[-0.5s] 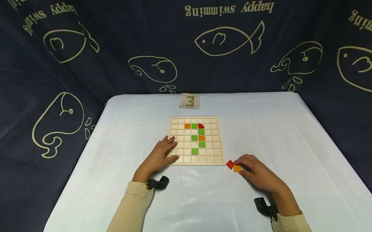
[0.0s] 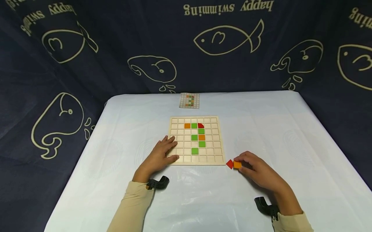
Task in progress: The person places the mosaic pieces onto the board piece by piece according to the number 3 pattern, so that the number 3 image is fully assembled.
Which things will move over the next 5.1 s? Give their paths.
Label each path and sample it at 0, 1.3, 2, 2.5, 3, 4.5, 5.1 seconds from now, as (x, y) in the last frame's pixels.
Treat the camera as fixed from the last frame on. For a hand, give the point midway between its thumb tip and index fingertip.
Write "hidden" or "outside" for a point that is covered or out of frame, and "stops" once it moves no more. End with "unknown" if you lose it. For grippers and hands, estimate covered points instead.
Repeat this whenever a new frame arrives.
orange square mosaic tile: (238, 165) (207, 148) (189, 149) stops
right hand: (238, 167) (207, 149) (189, 150) (186, 152) (185, 152) (189, 148) (209, 147)

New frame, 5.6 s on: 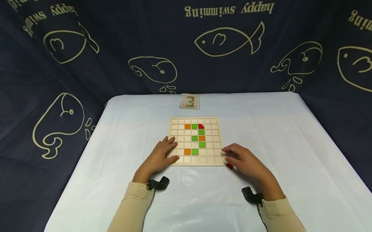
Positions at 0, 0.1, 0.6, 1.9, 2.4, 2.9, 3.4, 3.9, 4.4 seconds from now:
red quarter-circle mosaic tile: (230, 166) (230, 166) (230, 165) (230, 163) (230, 163) (230, 163) (227, 157) (211, 152) hidden
right hand: (224, 157) (225, 159) (230, 165) (231, 165) (231, 165) (231, 165) (227, 158) (213, 153) unknown

